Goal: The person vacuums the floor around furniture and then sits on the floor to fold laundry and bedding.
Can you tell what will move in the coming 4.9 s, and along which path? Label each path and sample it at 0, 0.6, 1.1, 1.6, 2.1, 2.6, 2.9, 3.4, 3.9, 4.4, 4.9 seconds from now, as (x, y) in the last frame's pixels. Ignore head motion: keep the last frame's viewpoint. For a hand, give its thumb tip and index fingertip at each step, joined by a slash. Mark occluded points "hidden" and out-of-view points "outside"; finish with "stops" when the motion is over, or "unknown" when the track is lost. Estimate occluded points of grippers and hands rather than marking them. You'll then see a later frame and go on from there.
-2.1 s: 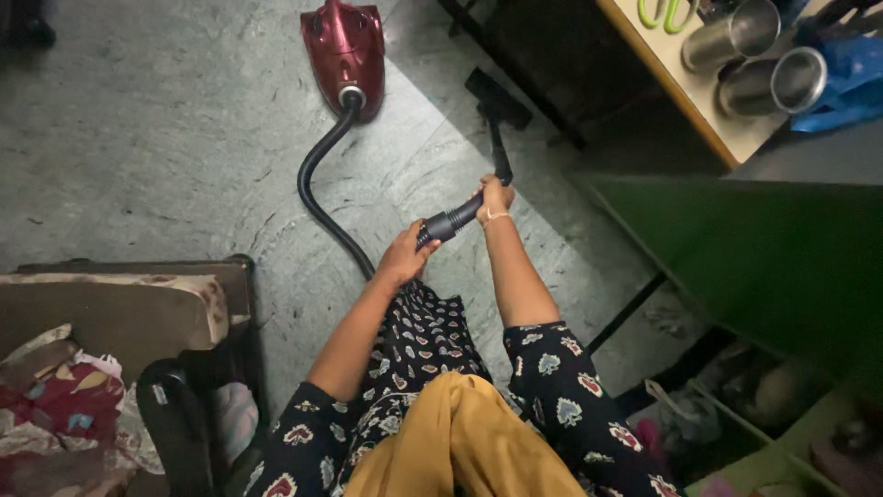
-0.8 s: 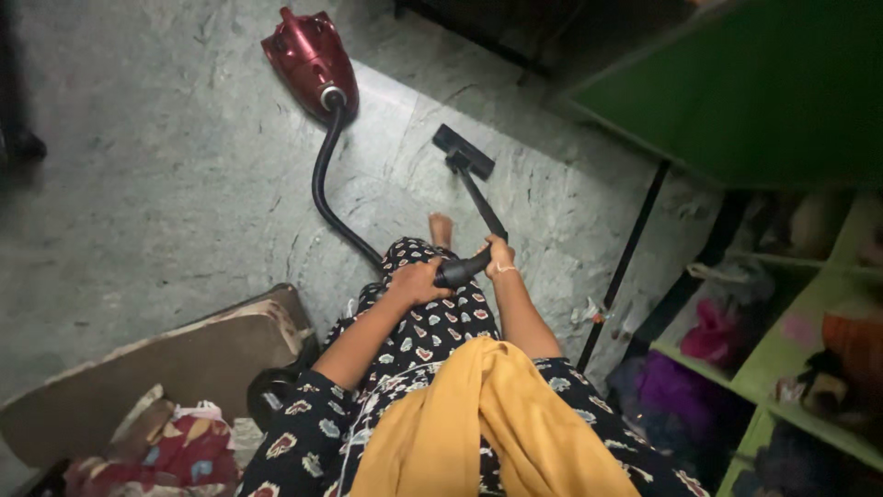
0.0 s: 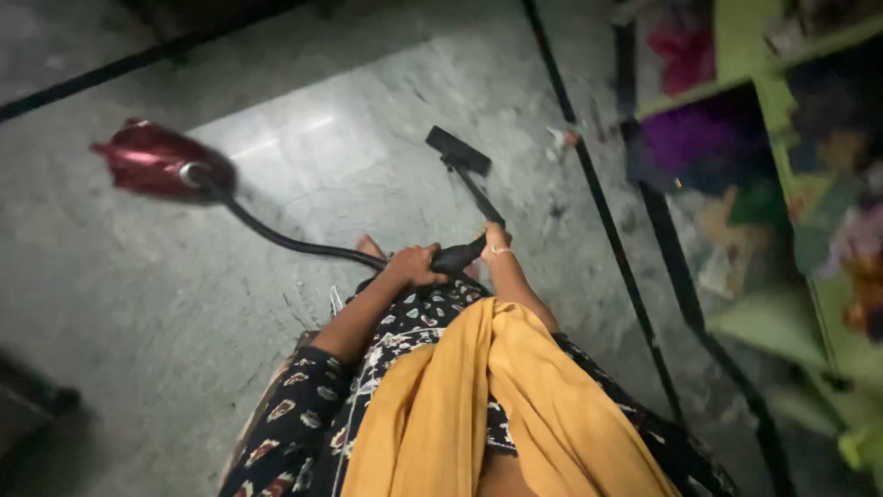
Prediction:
black vacuum wand with floor nozzle and hose: (491, 215) (603, 248) (648, 216) (558, 312) (522, 367) (563, 399) (613, 404) (683, 417) (767, 394) (809, 409) (808, 440)
left hand: (446, 283)/(438, 254) (549, 297)/(544, 261) (602, 250)/(588, 224) (477, 331)/(484, 303) (447, 350)/(468, 332) (504, 370)/(516, 350) (561, 377)/(560, 358) (636, 389)/(633, 365) (729, 365)/(717, 337) (767, 386)/(748, 361) (752, 431)/(744, 394)
right hand: (486, 217)/(486, 220) (588, 250)/(584, 254) (635, 212)/(629, 216) (560, 306)/(554, 307) (495, 361)/(490, 366) (546, 383)/(541, 389) (595, 390)/(587, 396) (678, 403)/(671, 407) (748, 370)/(753, 370) (809, 393)/(803, 389) (812, 429)/(805, 425)

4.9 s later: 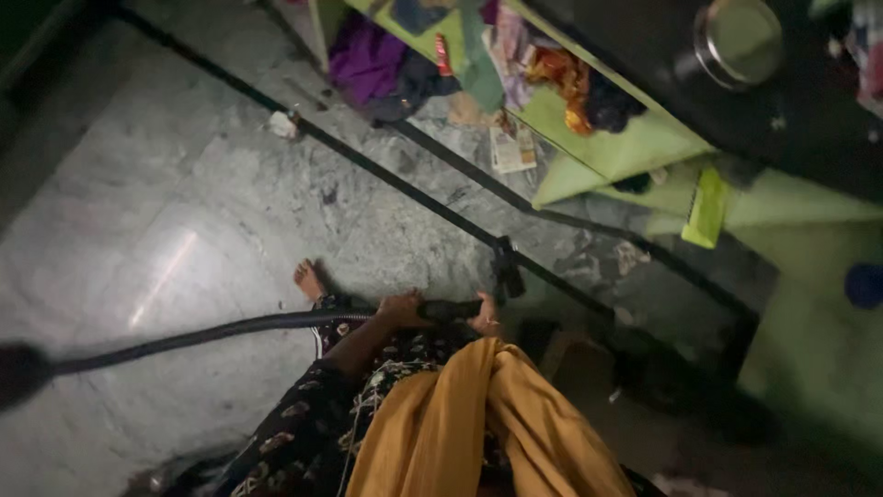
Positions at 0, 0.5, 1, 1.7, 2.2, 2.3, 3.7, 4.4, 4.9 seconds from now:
black vacuum wand with floor nozzle and hose: (490, 301) (371, 290) (202, 311) outside (231, 376) (262, 380) (109, 307) outside outside
left hand: (434, 329)/(423, 292) (333, 337)/(317, 325) (179, 386)/(169, 379) (20, 396)/(52, 394) (270, 426)/(271, 420) (291, 431)/(288, 421) (174, 353)/(176, 341) (73, 298)/(49, 298) (7, 284)/(5, 288)
right hand: (467, 292)/(471, 288) (346, 283)/(356, 277) (181, 307)/(196, 294) outside (227, 400)/(232, 396) (254, 398)/(259, 394) (120, 336)/(126, 335) outside outside

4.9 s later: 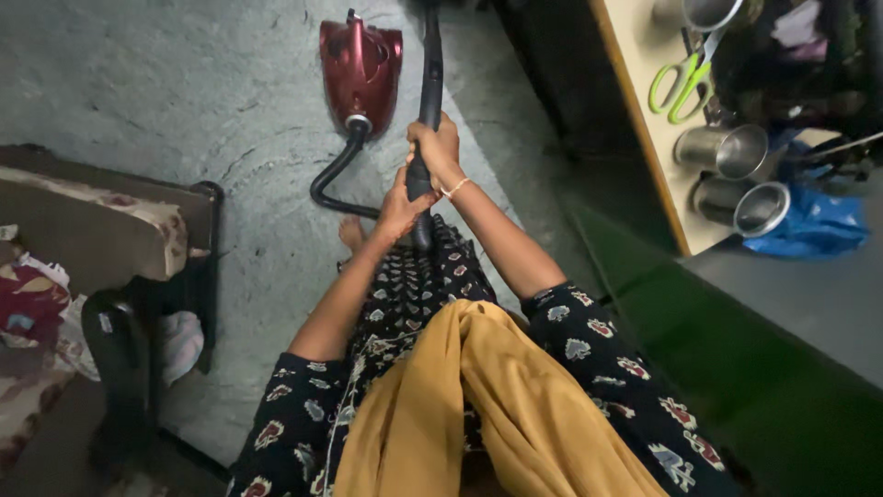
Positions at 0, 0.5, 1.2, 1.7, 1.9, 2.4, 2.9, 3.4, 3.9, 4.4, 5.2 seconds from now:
black vacuum wand with floor nozzle and hose: (432, 80) (445, 46) (439, 117) (424, 157) (420, 178) (428, 236) (428, 298) (423, 377) (424, 426) (412, 430) (405, 423)
left hand: (437, 193)/(420, 168) (461, 145)/(438, 133) (445, 210)/(421, 180) (417, 239)/(396, 217) (404, 255)/(388, 232) (403, 307)/(394, 276) (399, 368)/(390, 332) (391, 436)/(384, 399) (375, 470)/(375, 430) (366, 477)/(370, 434) (360, 476)/(365, 428)
right hand: (412, 132)/(417, 126) (431, 85)/(434, 82) (423, 155)/(426, 153) (402, 188)/(405, 189) (395, 205)/(398, 207) (402, 261)/(405, 263) (401, 322)/(404, 322) (399, 389)/(401, 388) (400, 432)/(399, 434) (388, 438)/(388, 441) (380, 430)/(381, 430)

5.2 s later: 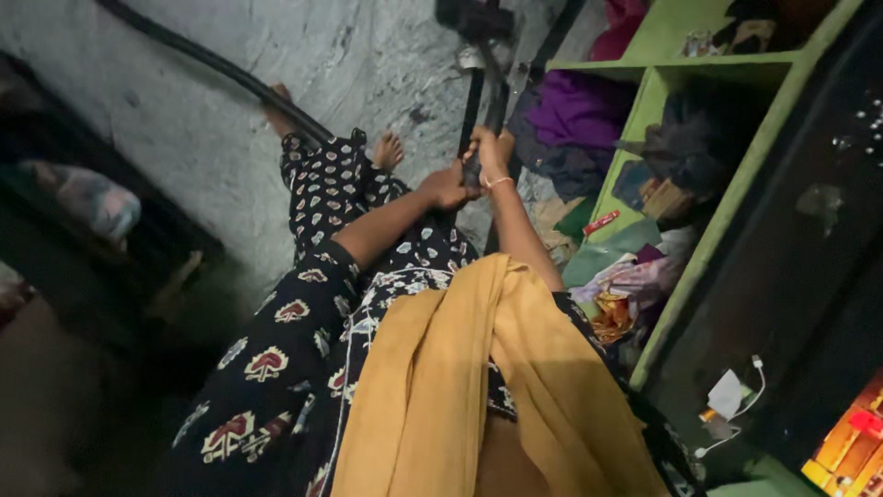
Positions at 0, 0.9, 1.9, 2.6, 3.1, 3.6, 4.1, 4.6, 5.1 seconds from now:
black vacuum wand with floor nozzle and hose: (497, 99) (410, 32) (198, 12) outside outside outside outside outside outside
left hand: (484, 195)/(461, 162) (428, 158)/(404, 106) (236, 28)/(237, 20) outside outside outside outside outside outside
right hand: (474, 130)/(477, 134) (401, 85)/(405, 86) (257, 100)/(255, 88) outside outside outside outside outside outside

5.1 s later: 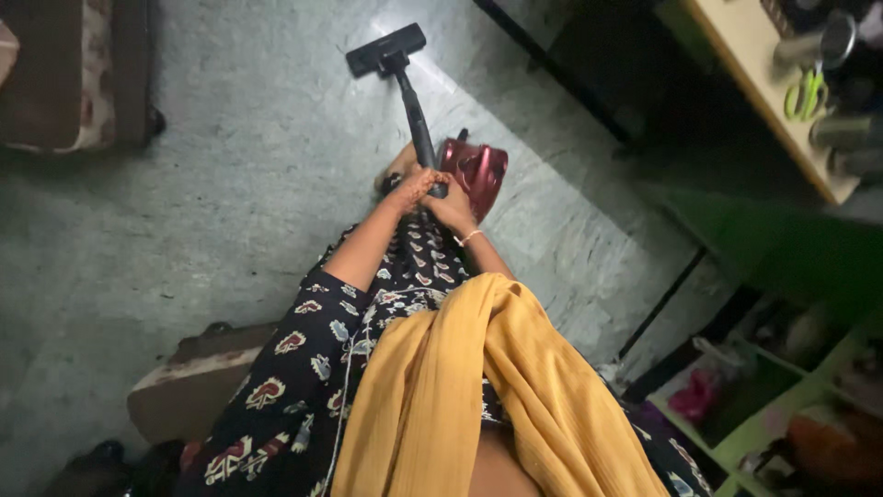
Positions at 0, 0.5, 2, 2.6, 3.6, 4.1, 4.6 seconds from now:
black vacuum wand with floor nozzle and hose: (417, 124) (429, 57) outside outside outside outside outside
left hand: (447, 168)/(450, 173) (471, 120)/(425, 60) outside outside outside outside outside
right hand: (419, 196)/(435, 178) (447, 133)/(463, 121) outside outside outside outside outside

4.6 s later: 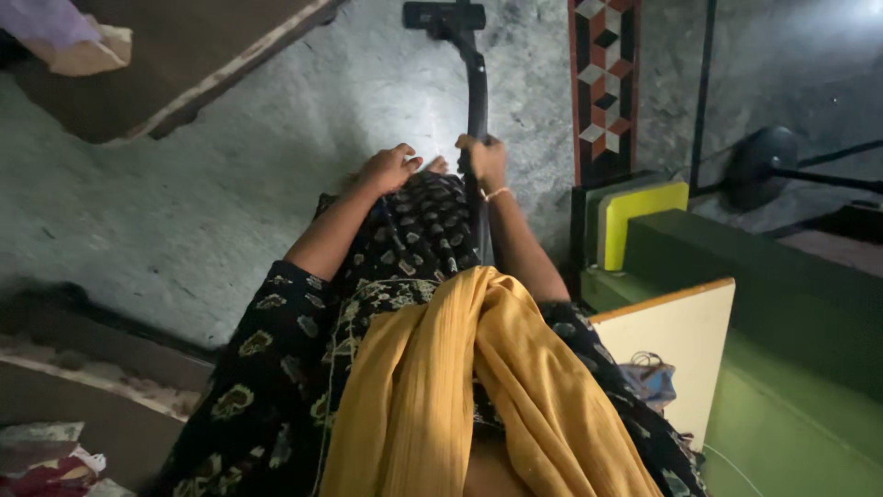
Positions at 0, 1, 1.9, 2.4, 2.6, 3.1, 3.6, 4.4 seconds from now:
black vacuum wand with floor nozzle and hose: (477, 86) outside outside outside (336, 39) (281, 197) (131, 240) outside
left hand: (421, 161)/(411, 155) (389, 23)/(379, 15) (328, 34)/(322, 31) (297, 65)/(295, 61) (291, 100)/(291, 99) (257, 228)/(262, 225) (111, 239)/(121, 232) outside
right hand: (459, 139)/(463, 146) outside (359, 32)/(363, 45) (324, 55)/(334, 70) (324, 98)/(333, 112) (269, 256)/(282, 261) (109, 281)/(132, 290) outside

